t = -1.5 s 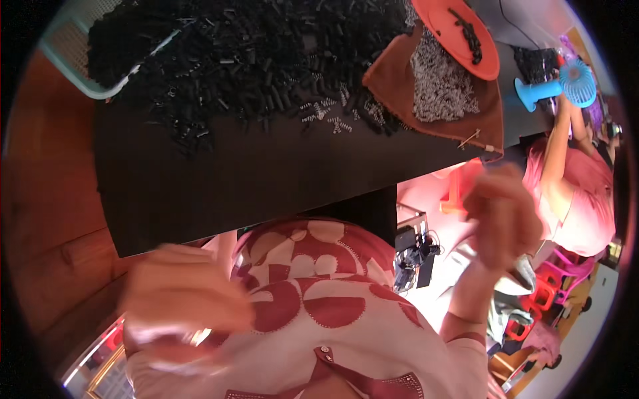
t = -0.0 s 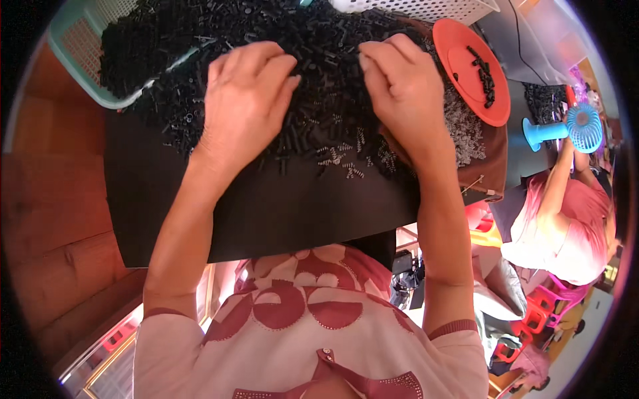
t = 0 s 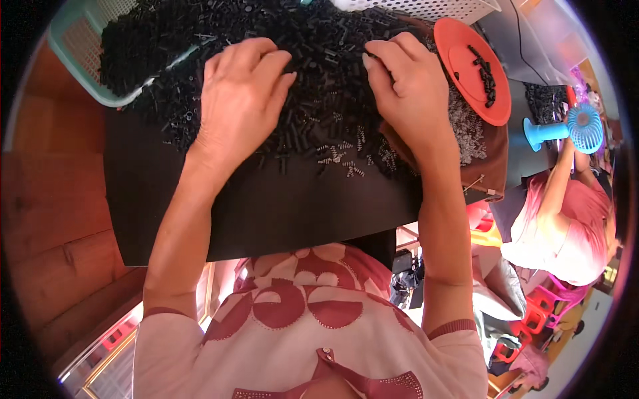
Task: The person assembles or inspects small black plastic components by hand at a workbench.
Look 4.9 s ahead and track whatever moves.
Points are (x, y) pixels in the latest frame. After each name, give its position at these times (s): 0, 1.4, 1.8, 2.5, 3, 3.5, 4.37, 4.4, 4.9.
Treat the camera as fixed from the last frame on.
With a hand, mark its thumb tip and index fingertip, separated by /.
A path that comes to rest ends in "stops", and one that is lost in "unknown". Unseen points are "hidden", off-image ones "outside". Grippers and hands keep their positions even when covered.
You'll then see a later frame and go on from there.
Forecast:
left hand: (286, 76)/(286, 58) (289, 86)/(291, 72) (284, 78)/(287, 64) (286, 78)/(288, 65) (277, 73)/(278, 63) (266, 82)/(271, 72) (272, 81)/(290, 72) (276, 83)/(295, 75) (271, 76)/(301, 89)
right hand: (368, 64)/(372, 58) (354, 81)/(347, 67) (328, 108)/(322, 90) (328, 118)/(329, 109) (340, 95)/(332, 85) (335, 102)/(328, 90) (331, 98)/(324, 79) (331, 98)/(323, 79) (326, 103)/(309, 76)

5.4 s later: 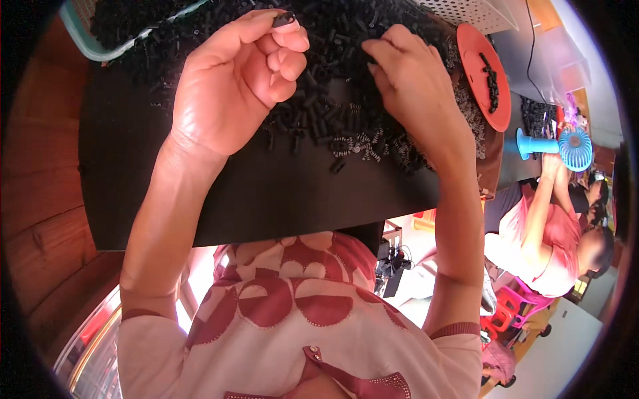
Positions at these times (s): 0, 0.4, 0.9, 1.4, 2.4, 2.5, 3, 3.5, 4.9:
small black plastic tube: (284, 19) (291, 22) (291, 27) (300, 26) (313, 46) (325, 49) (338, 55) (336, 57) hidden
left hand: (258, 15)/(286, 28) (265, 15)/(294, 32) (265, 18)/(294, 37) (278, 11)/(305, 37) (287, 34)/(314, 44) (291, 34)/(320, 45) (315, 35)/(338, 61) (319, 40)/(337, 67) (277, 12)/(294, 34)
right hand: (375, 68)/(373, 60) (385, 64)/(374, 44) (374, 71)/(365, 62) (365, 78)/(362, 72) (360, 56)/(357, 43) (355, 52)/(352, 41) (363, 51)/(359, 40) (354, 69)/(350, 58) (372, 95)/(363, 84)

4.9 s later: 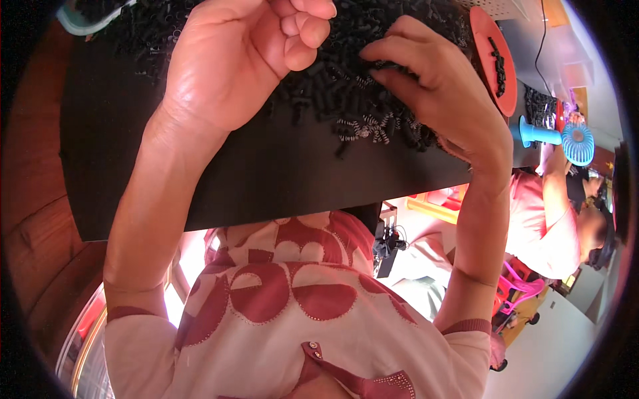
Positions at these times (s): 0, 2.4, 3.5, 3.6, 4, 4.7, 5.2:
small black plastic tube: hidden hidden outside outside (321, 4) (343, 21) (360, 32)
right hand: (380, 64)/(371, 51) (397, 33)/(387, 23) (383, 22)/(379, 21) (379, 18)/(376, 16) (366, 23)/(372, 18) (382, 45)/(382, 29) (386, 46)/(386, 40)

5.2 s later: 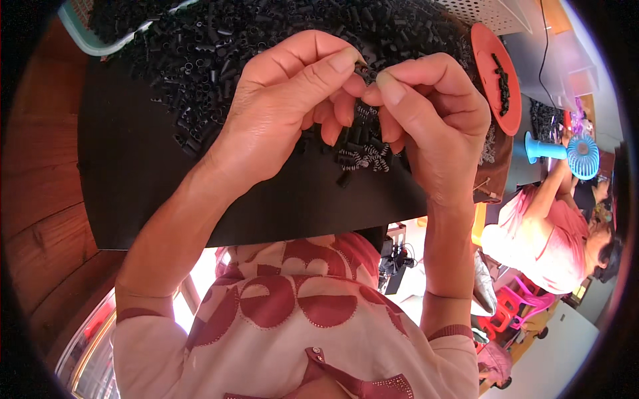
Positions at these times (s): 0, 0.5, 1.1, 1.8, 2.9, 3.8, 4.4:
small black plastic tube: (361, 69) (371, 79) (373, 83) (377, 88) (381, 111) (448, 117) hidden
left hand: (336, 49)/(360, 55) (353, 60)/(370, 69) (358, 66)/(370, 79) (356, 61)/(374, 82) (359, 70)/(375, 97) (373, 68)/(361, 135) (245, 2)/(290, 56)
right hand: (385, 83)/(385, 77) (394, 86)/(389, 78) (401, 87)/(391, 76) (385, 111)/(394, 96) (377, 127)/(393, 80) (433, 124)/(444, 108) (446, 88)/(439, 72)

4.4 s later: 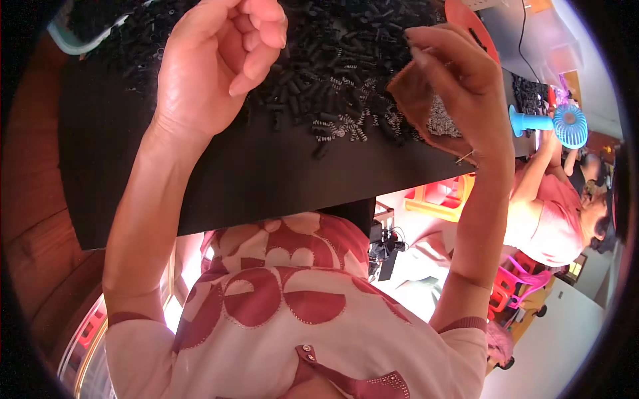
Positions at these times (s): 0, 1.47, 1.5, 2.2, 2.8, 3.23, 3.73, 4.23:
small black plastic tube: hidden (328, 22) (330, 20) (337, 31) (343, 42) (303, 13) (306, 12) (311, 10)
left hand: outside/(258, 23) (319, 24)/(328, 31) (320, 26)/(329, 33) (336, 44)/(339, 45) (323, 23)/(337, 48) (270, 1)/(297, 18) outside/(296, 20) outside/(303, 23)
right hand: (422, 53)/(414, 38) (345, 41)/outside (349, 43)/outside (348, 44)/(356, 36) (391, 55)/(387, 32) (377, 83)/(362, 69) (369, 63)/(364, 57) (358, 57)/(357, 54)

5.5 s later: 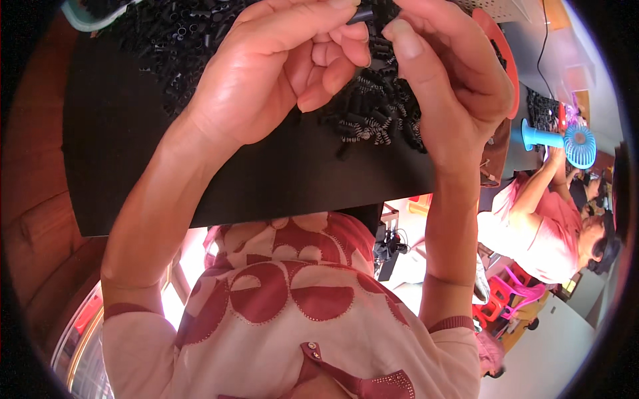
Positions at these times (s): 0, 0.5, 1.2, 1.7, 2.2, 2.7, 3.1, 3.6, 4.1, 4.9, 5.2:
small black plastic tube: (361, 15) hidden hidden hidden hidden hidden hidden hidden outside outside (336, 6)
tiny black plastic insert: hidden hidden hidden hidden hidden hidden hidden hidden outside (369, 8) (360, 11)
left hand: outside/(356, 24) outside/(293, 30) outside/(299, 33) (281, 1)/(293, 26) (276, 0)/(291, 21) outside/(311, 14) outside/(302, 25) outside/(324, 7) outside/(332, 2) outside/(322, 1) outside/(332, 5)
right hand: (392, 37)/(388, 5) (409, 40)/(406, 27) (391, 31)/(386, 28) (389, 33)/(385, 31) (393, 30)/(390, 26) (380, 38)/(384, 36) (388, 24)/(392, 21) (384, 20)/(407, 23) (363, 9)/outside (360, 19)/(368, 5) (366, 21)/(373, 6)

